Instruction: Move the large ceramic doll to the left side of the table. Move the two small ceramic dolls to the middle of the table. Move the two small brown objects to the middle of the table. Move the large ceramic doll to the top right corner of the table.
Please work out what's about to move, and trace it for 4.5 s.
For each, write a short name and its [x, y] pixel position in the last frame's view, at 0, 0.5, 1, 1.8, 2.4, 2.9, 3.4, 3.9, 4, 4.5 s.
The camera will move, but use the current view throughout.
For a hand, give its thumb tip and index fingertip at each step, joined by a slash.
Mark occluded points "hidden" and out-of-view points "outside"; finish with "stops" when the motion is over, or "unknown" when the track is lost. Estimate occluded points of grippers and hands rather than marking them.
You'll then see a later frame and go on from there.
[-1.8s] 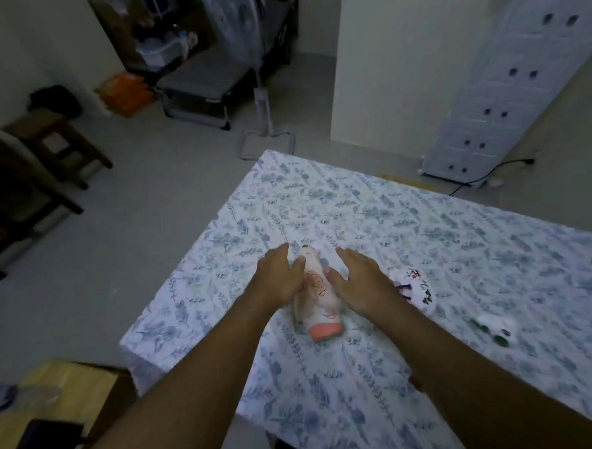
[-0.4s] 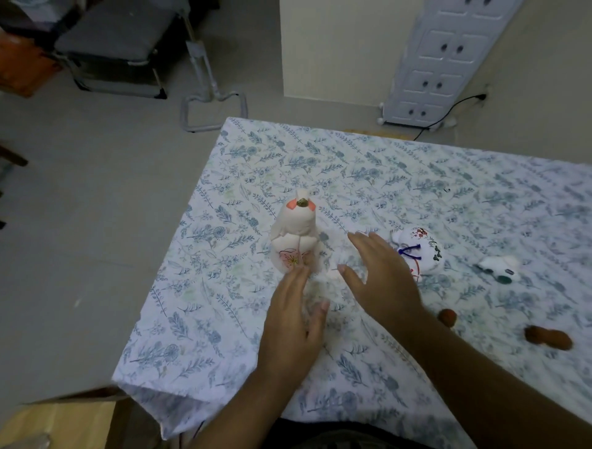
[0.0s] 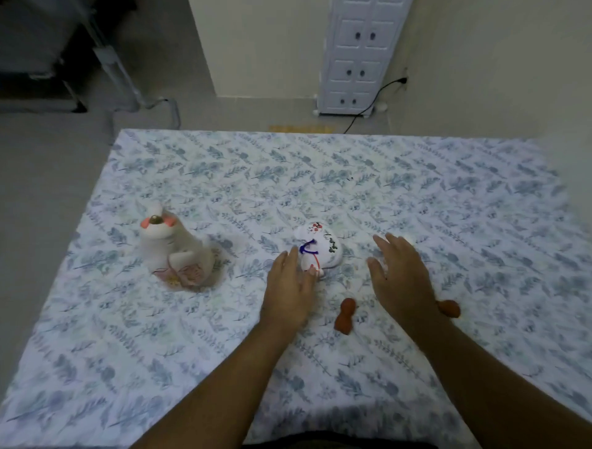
white ceramic figurine with purple ribbon: [319, 247] [334, 239] [342, 226] [339, 230] stops
tiny white ceramic figurine: [390, 249] [389, 246] [366, 248] stops
small brown wooden figure: [345, 316] [345, 316] [345, 316] [348, 309] [324, 295] [320, 294] [323, 300] stops
small brown wooden figure: [449, 308] [449, 308] [449, 308] [450, 308] [369, 298] [352, 292] [357, 296] stops
left hand: [311, 266]/[294, 245] [336, 247]/[322, 224] [349, 241]/[341, 215] [361, 319]/[343, 300] [330, 304]/[330, 291] [326, 307]/[321, 280] [334, 314]/[328, 301] [233, 303]/[215, 280] [189, 298]/[166, 276] [160, 266]/[140, 232]
right hand: [371, 260]/[379, 239] [387, 256]/[402, 235] [352, 261]/[363, 240] [429, 300]/[455, 294] [354, 306]/[362, 295] [340, 308]/[344, 281] [342, 312]/[351, 297] [265, 296]/[273, 265] [222, 292]/[233, 256] [168, 281]/[170, 227]

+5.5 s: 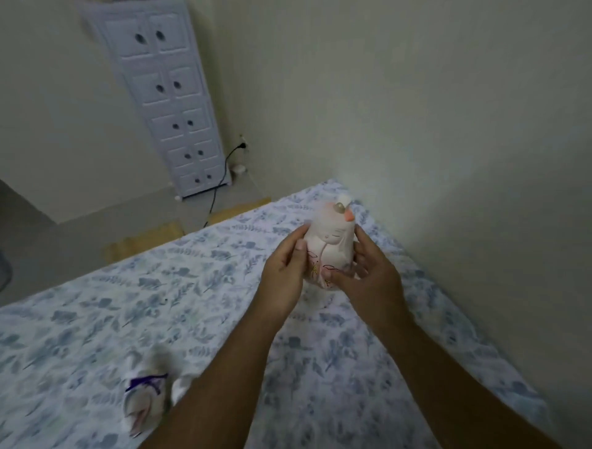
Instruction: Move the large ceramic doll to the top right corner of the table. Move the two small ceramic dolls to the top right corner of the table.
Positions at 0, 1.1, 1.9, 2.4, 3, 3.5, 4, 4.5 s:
large cream ceramic doll: [330, 244] [373, 210] stops
white ceramic figurine with purple ribbon: [145, 396] [145, 396] [145, 384] [187, 357] [382, 264] [391, 260] [389, 264] [387, 267]
tiny white ceramic figurine: [182, 388] [182, 388] [183, 404] [231, 385] [407, 279] [409, 289] [404, 301] [405, 300]
left hand: [308, 236]/[315, 220] [321, 234]/[317, 223] [154, 407]/[128, 382] [196, 374]/[187, 352] [379, 277]/[382, 268] [388, 275]/[385, 257] [388, 278]/[384, 261] [323, 321]/[304, 294]
right hand: [323, 272]/[349, 221] [354, 253]/[378, 228] [164, 439]/[155, 388] [227, 405]/[223, 378] [394, 287]/[406, 274] [398, 298]/[412, 280] [393, 311]/[405, 293] [356, 330]/[363, 302]

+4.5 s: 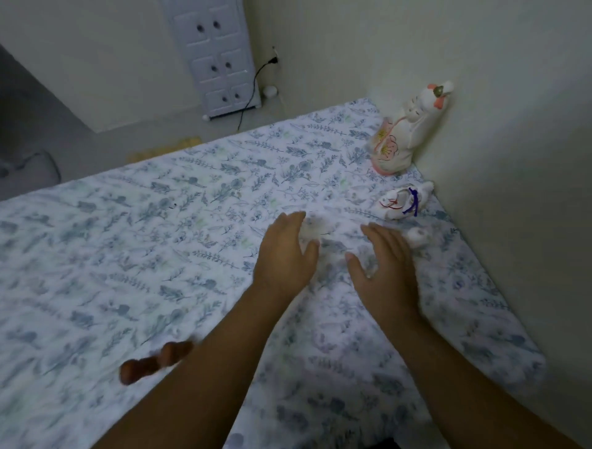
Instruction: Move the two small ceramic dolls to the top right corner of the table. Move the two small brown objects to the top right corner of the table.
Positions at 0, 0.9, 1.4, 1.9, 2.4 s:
small brown wooden figure: [137, 370] [129, 370] [388, 291] [446, 271] [451, 276]
small brown wooden figure: [175, 353] [189, 347] [421, 302] [464, 299] [461, 302]
left hand: [316, 241]/[301, 213] [153, 368]/[152, 370] [390, 298]/[395, 277] [440, 282]/[447, 265] [445, 287]/[448, 254]
right hand: [349, 256]/[364, 230] [190, 360]/[188, 358] [413, 303]/[418, 304] [452, 300]/[456, 296] [448, 308]/[477, 288]

